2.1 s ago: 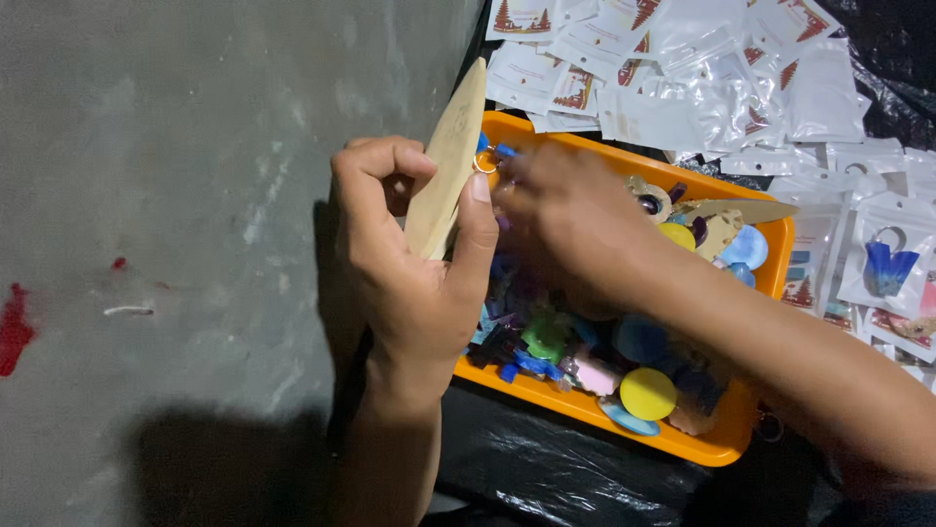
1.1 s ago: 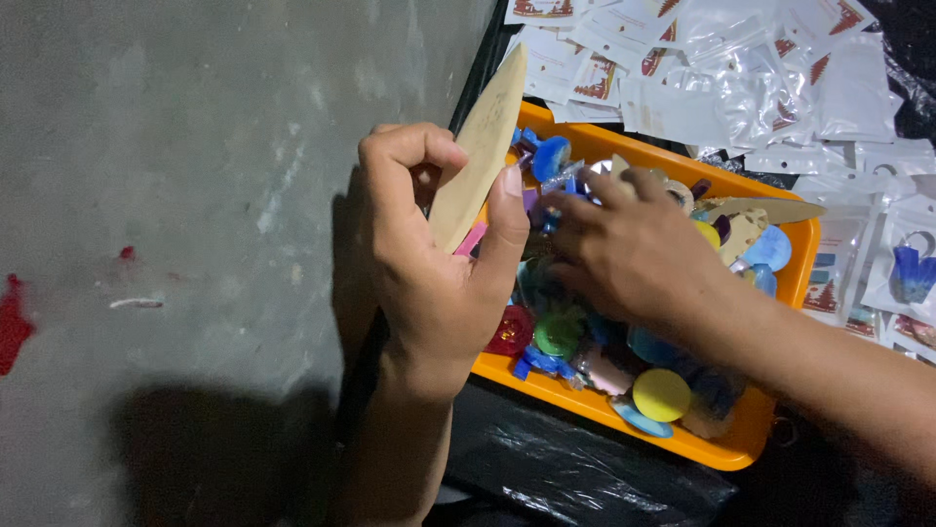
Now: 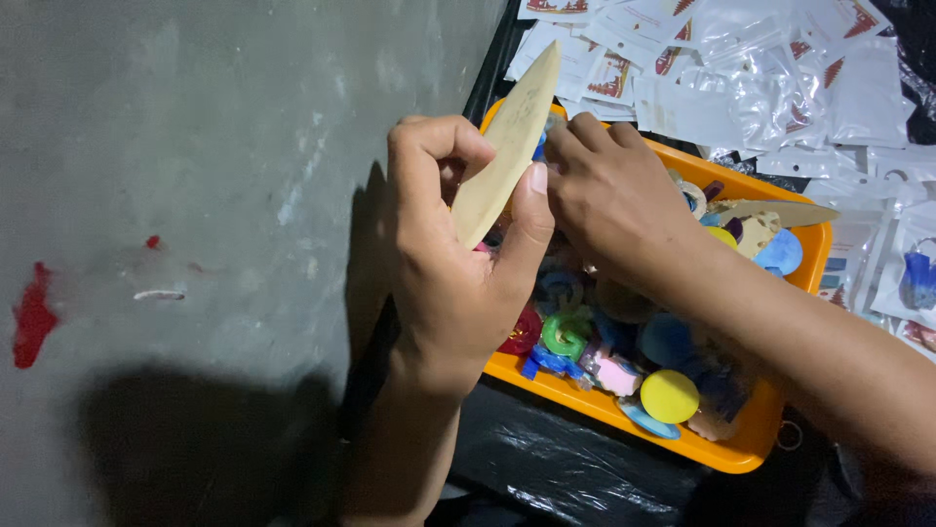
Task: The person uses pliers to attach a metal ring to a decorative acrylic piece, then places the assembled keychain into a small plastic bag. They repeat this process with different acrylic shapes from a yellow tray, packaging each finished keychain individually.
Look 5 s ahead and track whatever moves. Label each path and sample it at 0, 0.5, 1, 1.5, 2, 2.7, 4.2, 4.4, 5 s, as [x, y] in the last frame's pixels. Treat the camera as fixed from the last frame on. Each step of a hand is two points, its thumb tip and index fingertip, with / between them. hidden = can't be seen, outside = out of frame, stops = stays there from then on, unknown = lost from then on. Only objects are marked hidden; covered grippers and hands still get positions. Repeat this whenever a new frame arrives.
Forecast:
wooden surfboard-shaped piece: [507, 145] [509, 145] [578, 199] [573, 279] stops
blue acrylic letter charm: hidden hidden [684, 248] [817, 338] [829, 378] hidden hidden hidden [749, 383]
black pliers: hidden hidden [859, 450] [859, 450] [859, 450] [859, 450] [836, 407] [836, 412] [826, 412]
left hand: [533, 172]/[481, 160] [531, 173]/[484, 157] [586, 230]/[565, 196] [807, 372]/[784, 328] [817, 380]/[805, 364] [771, 354]/[754, 345] [763, 364]/[743, 358] [773, 360]/[755, 359] [782, 363]/[762, 365]
right hand: [559, 194]/[563, 192] [509, 208]/[506, 192] [699, 262]/[687, 244] [838, 366]/[822, 288] [861, 388]/[809, 317] [880, 442]/[873, 395] [827, 425]/[816, 380] [828, 421]/[813, 382] [821, 417]/[806, 387]

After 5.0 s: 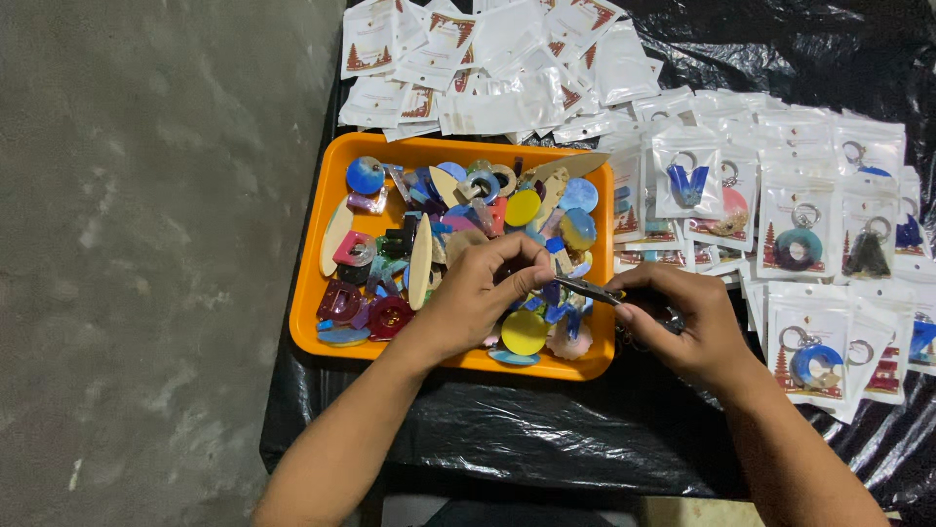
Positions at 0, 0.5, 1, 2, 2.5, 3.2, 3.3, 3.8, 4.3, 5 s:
blue acrylic letter charm: [553, 294] [557, 299] [558, 292] [560, 289] [557, 290] [569, 314] [568, 316] [564, 308] [566, 307] [574, 295]
left hand: [551, 266]/[551, 275] [551, 282]/[552, 275] [555, 270]/[553, 268] [557, 272]/[556, 269] [549, 274]/[547, 270] [561, 297]/[552, 296] [560, 299]/[553, 300] [554, 280]/[548, 280] [558, 280]/[550, 282] [565, 274]/[562, 275]
right hand: [614, 304]/[606, 286] [627, 304]/[616, 307] [626, 308]/[617, 289] [613, 315]/[608, 300] [611, 317]/[609, 294] [610, 326]/[606, 309] [612, 327]/[610, 308] [612, 325]/[607, 308] [612, 319]/[611, 301] [627, 307]/[623, 302]

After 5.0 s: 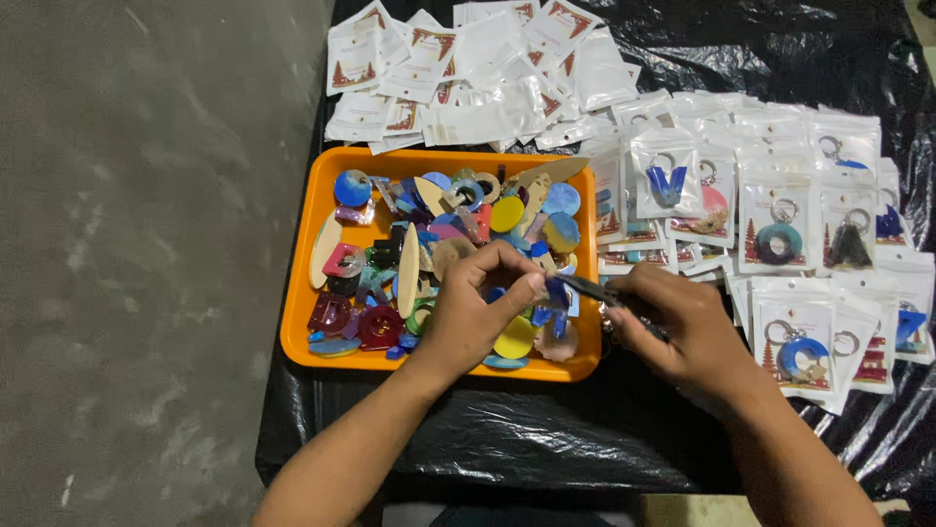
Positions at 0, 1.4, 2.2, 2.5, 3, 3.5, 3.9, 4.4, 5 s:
blue acrylic letter charm: [556, 297] [693, 209] [602, 250] [598, 257] [569, 277] [558, 289] stops
black pliers: [600, 294] [731, 225] [656, 258] [649, 263] [623, 282] [608, 295] stops
left hand: [544, 277]/[543, 278] [601, 287]/[591, 292] [492, 271]/[501, 249] [487, 252]/[504, 240] [484, 235]/[490, 225] [474, 233]/[467, 214] [473, 229]/[466, 209] [476, 237]/[479, 219] [485, 232]/[482, 225]
right hand: [608, 307]/[605, 302] [742, 249]/[727, 244] [659, 272]/[650, 263] [654, 277]/[646, 267] [633, 301]/[628, 286] [621, 311]/[614, 297] stops

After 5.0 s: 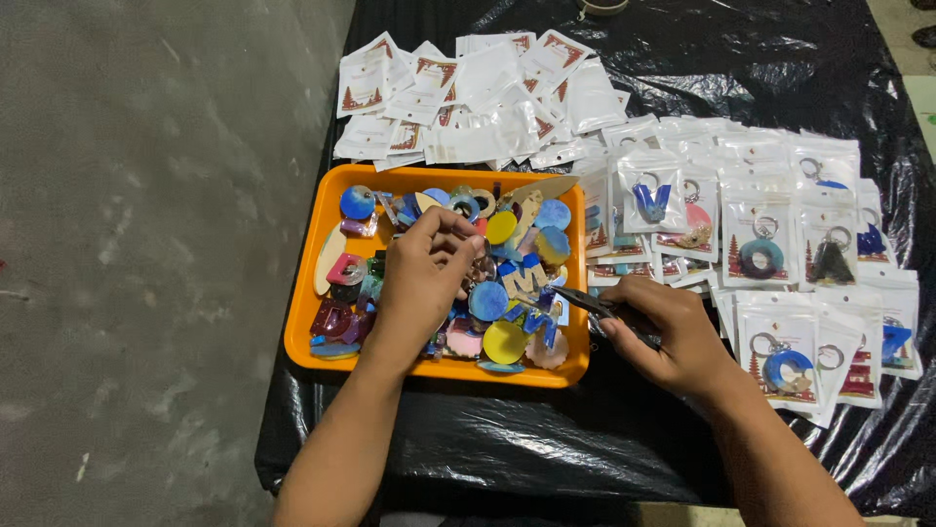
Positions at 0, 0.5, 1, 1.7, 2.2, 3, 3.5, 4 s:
metal key ring with chain: [478, 261] [523, 287] [528, 282] [525, 287] [524, 284] [521, 283] [516, 284] [515, 277]
left hand: [477, 242]/[474, 236] [510, 275]/[536, 281] [533, 272]/[544, 264] [531, 272]/[540, 272] stops

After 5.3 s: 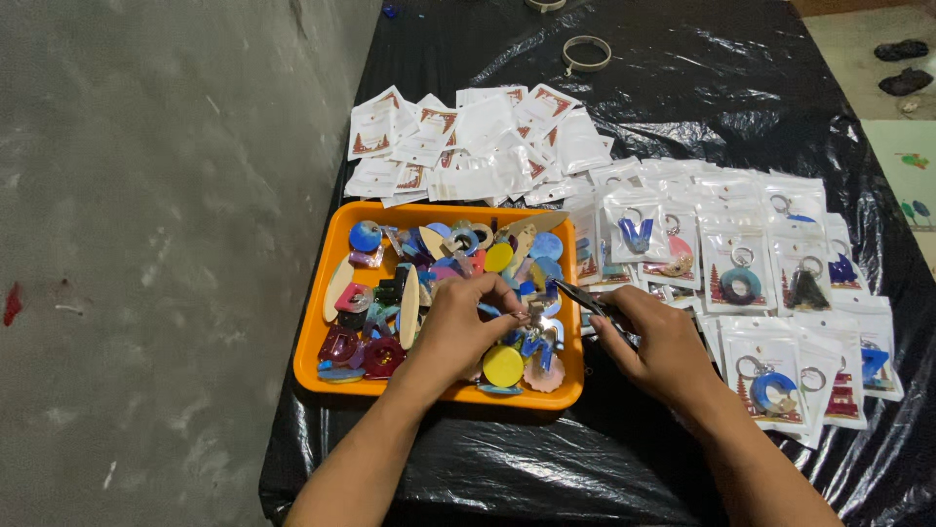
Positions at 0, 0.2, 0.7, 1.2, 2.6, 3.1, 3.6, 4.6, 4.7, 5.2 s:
blue acrylic letter charm: [548, 293] [546, 295] [540, 302] [532, 310] [538, 313] [538, 317] [545, 325] [542, 343] stops
black pliers: [591, 303] [590, 305] [581, 312] [572, 321] [578, 320] [577, 324] [579, 323] [577, 332] stops
metal key ring with chain: [526, 312] [523, 311] [505, 290] [517, 297] [526, 309] [528, 307] [534, 309] [535, 318] [536, 318] hidden
left hand: [521, 321]/[517, 309] [514, 316]/[511, 304] [505, 280]/[487, 277] [525, 291]/[500, 287] [535, 309]/[518, 299] [531, 303]/[527, 299] [534, 298]/[537, 299] [536, 308]/[539, 310] stops
right hand: [596, 320]/[595, 306] [595, 324]/[594, 310] [587, 330]/[590, 314] [583, 337]/[578, 333] [583, 336]/[578, 332] [579, 339]/[582, 322] [580, 341]/[581, 317] [581, 349]/[589, 318] [580, 348]/[588, 317] [577, 352]/[586, 329]

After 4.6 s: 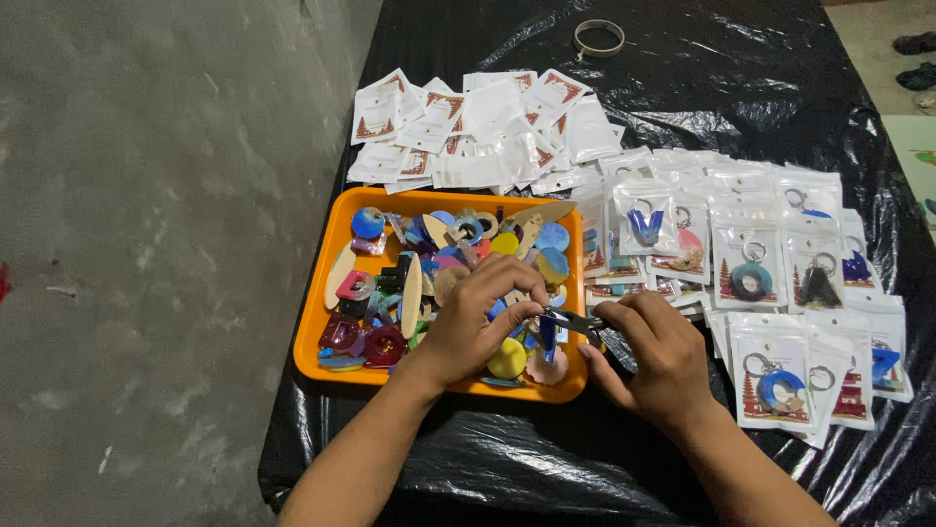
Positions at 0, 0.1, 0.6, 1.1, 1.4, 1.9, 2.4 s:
blue acrylic letter charm: [547, 335] [548, 335] [549, 335] [550, 335] [557, 336] [552, 303] [544, 297]
right hand: [587, 342]/[596, 311] [586, 341]/[595, 310] [583, 345]/[593, 322] [582, 347]/[592, 332] [583, 348]/[589, 331] [606, 336]/[591, 359] [606, 338]/[579, 366]

